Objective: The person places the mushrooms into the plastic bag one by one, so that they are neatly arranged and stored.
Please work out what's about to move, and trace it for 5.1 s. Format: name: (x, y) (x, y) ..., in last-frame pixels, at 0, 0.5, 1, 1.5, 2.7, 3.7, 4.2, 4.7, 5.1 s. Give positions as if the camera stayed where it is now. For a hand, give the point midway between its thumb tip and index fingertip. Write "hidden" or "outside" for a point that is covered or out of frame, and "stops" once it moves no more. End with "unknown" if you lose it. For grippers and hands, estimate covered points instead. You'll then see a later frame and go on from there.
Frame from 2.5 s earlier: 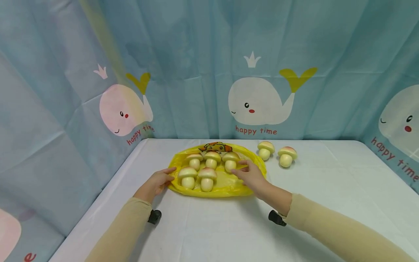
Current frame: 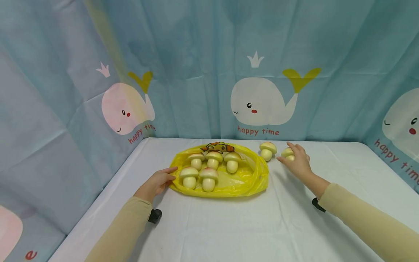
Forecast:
cream toy mushroom with pinkish cap: (290, 156) (290, 156) (292, 157) (291, 159) (284, 161) (267, 166) (253, 168) (235, 173) (230, 180)
right hand: (281, 150) (285, 151) (290, 153) (291, 155) (285, 156) (267, 161) (252, 163) (232, 169) (226, 176)

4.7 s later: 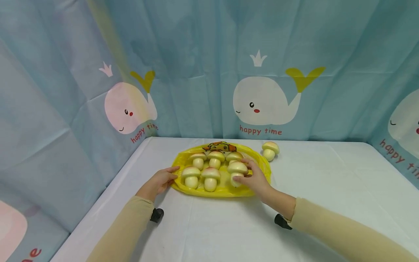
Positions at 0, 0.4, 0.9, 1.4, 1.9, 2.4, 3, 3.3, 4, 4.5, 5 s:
cream toy mushroom with pinkish cap: (237, 173) (232, 179) stops
right hand: (234, 169) (228, 176) (229, 177) (246, 168) (265, 154) (267, 146) (267, 147) (268, 147) (271, 146) (275, 144) (271, 139)

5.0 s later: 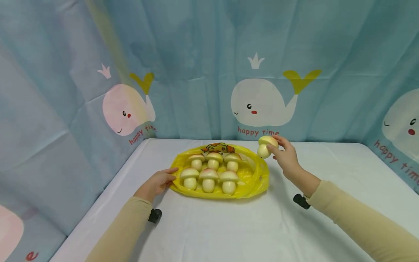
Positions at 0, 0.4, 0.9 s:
cream toy mushroom with pinkish cap: (266, 146) (254, 156) (249, 168)
right hand: (268, 139) (253, 149) (248, 160)

